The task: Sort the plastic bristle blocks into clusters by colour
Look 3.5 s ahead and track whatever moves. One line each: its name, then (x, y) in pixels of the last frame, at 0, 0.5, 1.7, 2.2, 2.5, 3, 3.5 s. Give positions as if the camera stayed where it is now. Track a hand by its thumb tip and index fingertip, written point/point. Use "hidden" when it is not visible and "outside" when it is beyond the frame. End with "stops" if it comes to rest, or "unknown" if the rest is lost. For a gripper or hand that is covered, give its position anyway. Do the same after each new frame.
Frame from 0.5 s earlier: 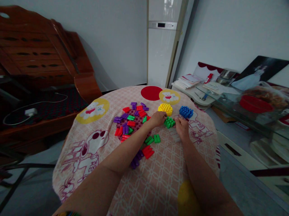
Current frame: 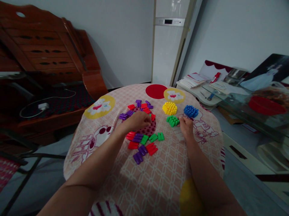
green bristle block: (144, 140) (150, 129) hidden hidden hidden hidden hidden
green bristle block: hidden hidden hidden (135, 127) (147, 120) hidden hidden
left hand: (147, 123)/(149, 125) (149, 129)/(151, 127) (153, 112)/(156, 111) (131, 128)/(135, 125) (145, 120)/(147, 118) (179, 124)/(180, 124) (170, 120)/(171, 117)

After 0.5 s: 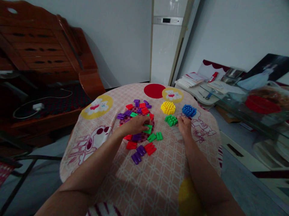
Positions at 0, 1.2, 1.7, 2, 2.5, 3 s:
green bristle block: hidden hidden (133, 127) (145, 120) hidden hidden
left hand: (147, 129)/(149, 127) (152, 111)/(154, 110) (129, 128)/(134, 125) (143, 119)/(146, 118) (177, 123)/(178, 124) (168, 119)/(169, 116)

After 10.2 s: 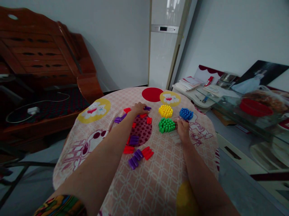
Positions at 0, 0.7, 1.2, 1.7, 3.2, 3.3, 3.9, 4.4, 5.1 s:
red bristle block: hidden hidden (136, 125) (134, 123) hidden (191, 126) stops
red bristle block: hidden hidden hidden hidden (145, 131) (145, 131) (178, 121) (189, 125) hidden
red bristle block: hidden hidden hidden hidden (147, 136) (147, 136) (147, 136) (147, 136) (143, 127)
purple bristle block: (147, 109) (153, 121) stops
left hand: (149, 112)/(146, 107) (132, 112)/(132, 107) (134, 122)/(136, 119) (135, 127)/(138, 120) (144, 133)/(146, 130) (146, 133)/(148, 131) (152, 127)/(153, 123) (145, 122)/(147, 121) (145, 129)/(146, 127)

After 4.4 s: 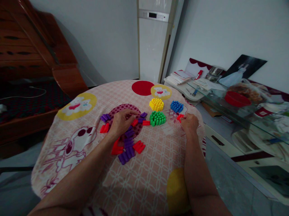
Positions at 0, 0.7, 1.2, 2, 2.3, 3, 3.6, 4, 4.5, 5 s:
red bristle block: (135, 122) (134, 121) (148, 120) (187, 123) (185, 123) (183, 121) hidden hidden hidden hidden
red bristle block: (139, 147) (139, 147) (139, 147) (139, 147) (139, 147) (139, 147) (147, 132) (150, 130) (179, 120) (179, 122)
left hand: (135, 116)/(137, 115) (135, 124)/(137, 121) (147, 122)/(146, 117) (146, 123)/(148, 120) (146, 123)/(147, 120) (140, 122)/(143, 121) (145, 133)/(147, 131) (149, 127)/(149, 126) (144, 123)/(146, 122) (135, 117)/(137, 116)
right hand: (182, 119)/(183, 118) (170, 116)/(171, 117) (148, 127)/(150, 129) (190, 120)/(190, 121) (189, 117)/(188, 121) (190, 115)/(187, 120) (152, 124)/(152, 126) (153, 129)/(152, 129) (182, 119)/(181, 120) (181, 118)/(182, 120)

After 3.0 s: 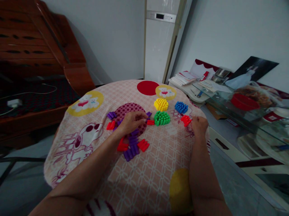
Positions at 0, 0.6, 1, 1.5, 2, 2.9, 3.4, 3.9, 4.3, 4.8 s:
red bristle block: (143, 145) (151, 131) (154, 129) (184, 121) (183, 122) hidden hidden hidden hidden hidden
red bristle block: hidden hidden hidden hidden hidden hidden (136, 122) (153, 124) (177, 113) (180, 116)
left hand: (145, 121)/(147, 120) (150, 131)/(151, 130) (153, 126)/(153, 125) (149, 122)/(151, 121) (140, 115)/(142, 114) (124, 127)/(127, 123) (135, 124)/(133, 123) (155, 128)/(151, 127) (152, 129)/(153, 127) (149, 127)/(151, 125)
right hand: (194, 116)/(191, 122) (157, 124)/(156, 126) (158, 128)/(157, 128) (186, 120)/(185, 121) (185, 119)/(186, 121) (171, 118)/(171, 120) (159, 123)/(159, 124) (157, 125)/(155, 125) (177, 115)/(175, 114) (182, 114)/(181, 115)

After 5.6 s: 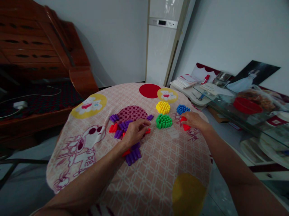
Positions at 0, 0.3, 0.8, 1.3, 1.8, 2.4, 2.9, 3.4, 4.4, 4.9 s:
red bristle block: (183, 119) (172, 118) (155, 129) (180, 117) (182, 120) hidden hidden hidden hidden hidden
red bristle block: (113, 128) (113, 128) (113, 128) (113, 128) (113, 128) (114, 124) (147, 132) (165, 127) (181, 121) hidden
left hand: (148, 128)/(150, 126) (152, 129)/(152, 126) (156, 132)/(152, 132) (152, 131)/(153, 130) (146, 127)/(149, 126) (118, 125)/(114, 125) (146, 128)/(147, 126) (151, 129)/(152, 127) (135, 122)/(136, 121) (127, 137)/(129, 134)
right hand: (182, 121)/(182, 119) (172, 121)/(171, 118) (159, 131)/(157, 131) (182, 118)/(180, 118) (185, 117)/(184, 117) (176, 120)/(174, 119) (153, 135)/(150, 134) (169, 128)/(169, 128) (181, 122)/(182, 123) (169, 128)/(168, 131)

